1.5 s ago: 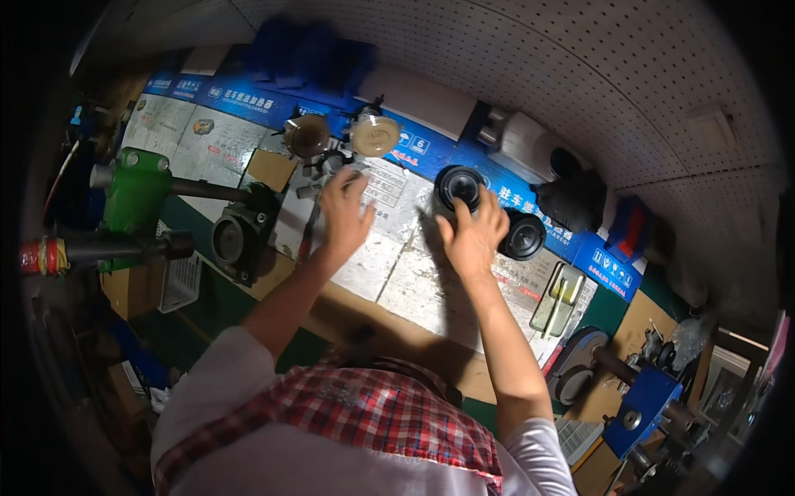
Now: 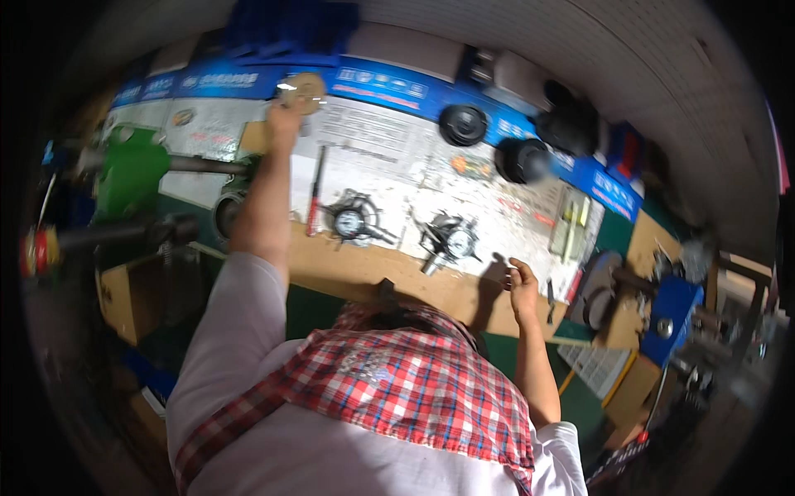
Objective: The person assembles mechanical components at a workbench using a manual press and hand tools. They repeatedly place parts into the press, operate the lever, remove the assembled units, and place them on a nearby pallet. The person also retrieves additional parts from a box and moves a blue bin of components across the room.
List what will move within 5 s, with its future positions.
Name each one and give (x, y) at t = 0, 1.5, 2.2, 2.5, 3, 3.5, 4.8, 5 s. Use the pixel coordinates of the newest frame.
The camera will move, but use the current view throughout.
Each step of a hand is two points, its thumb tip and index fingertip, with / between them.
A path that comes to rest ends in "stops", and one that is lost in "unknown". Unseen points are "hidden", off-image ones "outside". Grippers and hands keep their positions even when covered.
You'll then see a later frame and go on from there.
metal blower motor assembly: (301, 94) (493, 280) (519, 282) (542, 295) (534, 289) (530, 276) (507, 264) (525, 309)
black plastic impeller: (525, 161) (525, 161) (525, 161) (525, 161) (525, 161) (525, 161) (601, 246) (577, 320)
thin white applicator stick: (571, 233) (592, 216) (605, 239) (598, 302) (577, 278) (572, 263) (564, 231) (563, 228)
left hand: (299, 99)/(280, 101) (456, 315)/(452, 287) (522, 298)/(514, 277) (549, 309)/(537, 299) (539, 301)/(526, 290) (536, 288)/(525, 282) (500, 272)/(505, 242) (527, 298)/(544, 274)
right hand: (512, 269)/(509, 261) (582, 229)/(587, 215) (598, 253)/(593, 240) (600, 310)/(598, 295) (583, 287)/(574, 278) (581, 270)/(580, 257) (641, 250)/(617, 229) (609, 315)/(596, 288)

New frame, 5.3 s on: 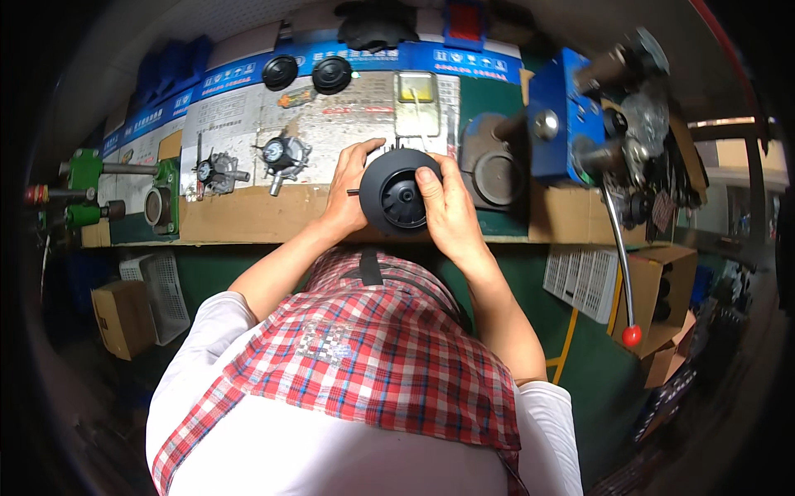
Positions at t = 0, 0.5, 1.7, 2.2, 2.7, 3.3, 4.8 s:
metal blower motor assembly: (388, 198) (483, 237) (495, 199) (514, 200) (501, 200) (502, 202) (507, 196)
black plastic impeller: (401, 193) (499, 202) (499, 171) (522, 166) (514, 163) (519, 166) (496, 149)
steel press lever with red knob: (620, 254) (620, 254) (620, 254) (620, 254) (589, 236) (574, 220) (617, 252)
left hand: (390, 188)/(392, 157) (483, 237)/(469, 225) (499, 185)/(507, 150) (529, 191)/(522, 146) (520, 187)/(511, 140) (523, 188)/(516, 144) (510, 158)/(499, 163)
right hand: (421, 169)/(426, 159) (520, 178)/(503, 186) (522, 161)/(524, 151) (554, 166)/(554, 158) (575, 275)/(580, 271) (561, 252)/(567, 253) (642, 306)/(602, 271)

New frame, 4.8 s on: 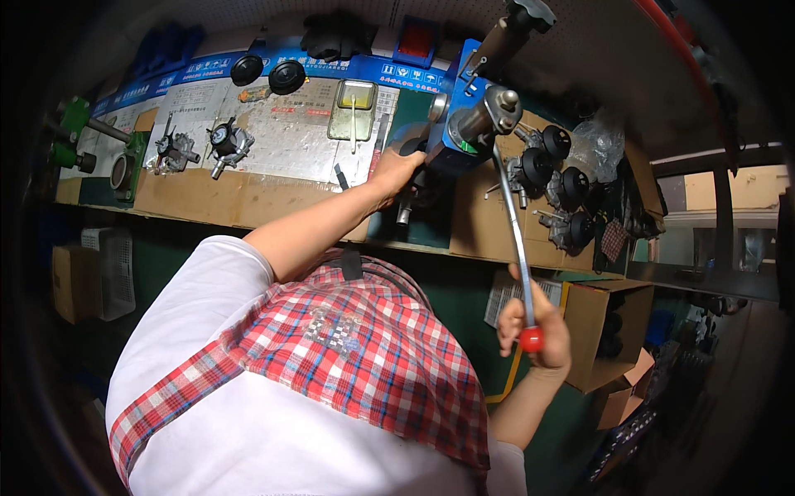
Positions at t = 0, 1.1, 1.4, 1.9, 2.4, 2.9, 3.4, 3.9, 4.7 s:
metal blower motor assembly: (415, 192) (222, 117) (230, 117) (247, 126) (353, 167) (515, 248) (511, 234) stops
metal blower motor assembly: (229, 141) (229, 141) (229, 141) (229, 141) (229, 141) (229, 141) (244, 148) (277, 178) (262, 145)
black plastic impeller: (414, 149) (194, 162) (201, 155) (231, 148) (333, 198) (537, 247) hidden hidden hidden
thin white applicator stick: (354, 124) (354, 124) (354, 124) (354, 124) (354, 124) (354, 124) (354, 124) (364, 114) (278, 101)
left hand: (425, 156)/(417, 164) (248, 137)/(274, 130) (258, 144)/(281, 130) (278, 162)/(314, 133) (348, 156)/(371, 199) (295, 154)/(290, 153) (247, 147)/(230, 139) (261, 203)/(258, 164) (268, 150)/(267, 156)
right hand: (556, 308)/(511, 273) (289, 174)/(266, 146) (290, 173)/(272, 150) (286, 197)/(265, 179) (362, 223)/(375, 192) (548, 254)/(535, 260) (404, 248)/(408, 257) (367, 133)/(375, 132) (315, 121)/(306, 105)

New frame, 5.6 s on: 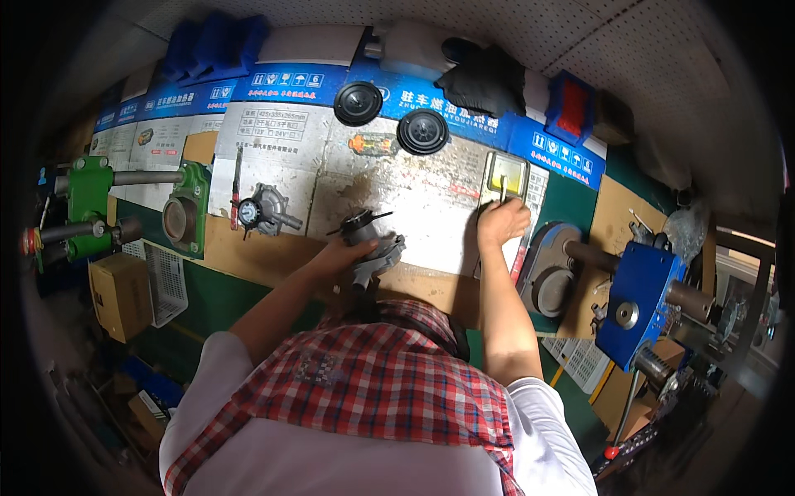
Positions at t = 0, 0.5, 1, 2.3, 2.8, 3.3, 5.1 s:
metal blower motor assembly: (369, 241) (368, 220) (447, 296) (538, 300) (551, 319) stops
black plastic impeller: (422, 131) (423, 139) (479, 304) (553, 279) (573, 298) (578, 294) (564, 286)
steel press lever with red knob: (626, 409) (626, 409) (626, 409) (626, 409) (626, 409) (608, 363) (627, 405)
left hand: (375, 246)/(374, 248) (376, 244)/(365, 222) (452, 280)/(461, 246) (533, 301)/(552, 267) (569, 315)/(581, 276) (573, 312)/(583, 272) (575, 301)/(557, 296)
right hand: (496, 201)/(508, 198) (437, 143)/(446, 122) (514, 294)/(504, 269) (574, 284)/(574, 269) (640, 328)/(615, 321) (586, 375)/(590, 370) (633, 408)/(614, 382)

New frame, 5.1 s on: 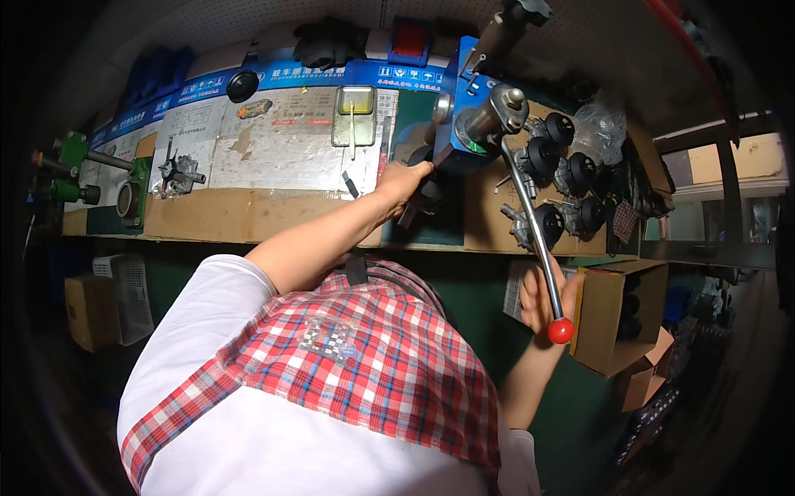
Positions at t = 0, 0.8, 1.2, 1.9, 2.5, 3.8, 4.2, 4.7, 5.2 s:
metal blower motor assembly: (420, 196) (310, 138) (284, 132) (294, 139) (297, 140) (483, 214) hidden hidden hidden
metal blower motor assembly: (179, 174) (179, 174) (179, 174) (179, 174) (179, 174) (179, 174) (181, 172) (239, 167) (292, 179)
black plastic impeller: (416, 157) (326, 165) (281, 188) (294, 179) (294, 187) (455, 211) hidden hidden hidden
left hand: (434, 168)/(423, 178) (316, 176)/(307, 161) (260, 134)/(293, 135) (283, 146)/(299, 135) (286, 151)/(303, 135) (281, 183)/(297, 190) (189, 161)/(170, 156) (239, 184)/(238, 154) (298, 197)/(295, 163)
right hand: (581, 275)/(531, 248) (322, 166)/(344, 152) (305, 190)/(292, 151) (289, 193)/(333, 135) (393, 168)/(414, 151) (503, 197)/(508, 200) (509, 211)/(512, 209) (364, 177)/(366, 171) (367, 131)/(372, 137)

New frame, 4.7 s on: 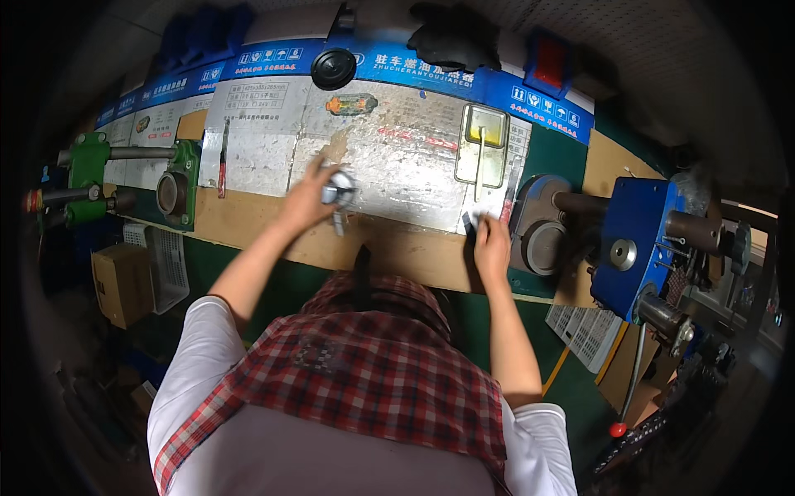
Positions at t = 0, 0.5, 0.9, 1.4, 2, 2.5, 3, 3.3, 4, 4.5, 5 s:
metal blower motor assembly: (337, 190) (397, 206) (398, 207) (382, 210) (379, 187) (359, 173) (280, 175) (262, 169) (396, 269) (498, 329) (555, 299)
black plastic impeller: (333, 69) (333, 69) (333, 69) (333, 69) (333, 69) (333, 69) (323, 63) (321, 80) (417, 255) (509, 285) (569, 266)
thin white applicator stick: (479, 164) (487, 155) (431, 188) (427, 181) (428, 170) (484, 143) (487, 163) stops
left hand: (334, 206)/(332, 168) (403, 227)/(403, 186) (415, 217)/(413, 210) (400, 225)/(396, 216) (396, 203)/(405, 200) (372, 182)/(385, 182) (292, 185)/(308, 188) (289, 183)/(291, 171) (408, 228)/(413, 174) (480, 283)/(493, 252) (533, 274)/(540, 240)
right hand: (485, 225)/(487, 217) (496, 172)/(498, 178) (485, 210)/(480, 192) (471, 193)/(467, 189) (456, 185)/(455, 176) (488, 166)/(493, 165) (344, 94)/(340, 61) (340, 102)/(335, 77) (441, 221)/(448, 191) (536, 267)/(530, 256) (583, 251)/(572, 242)

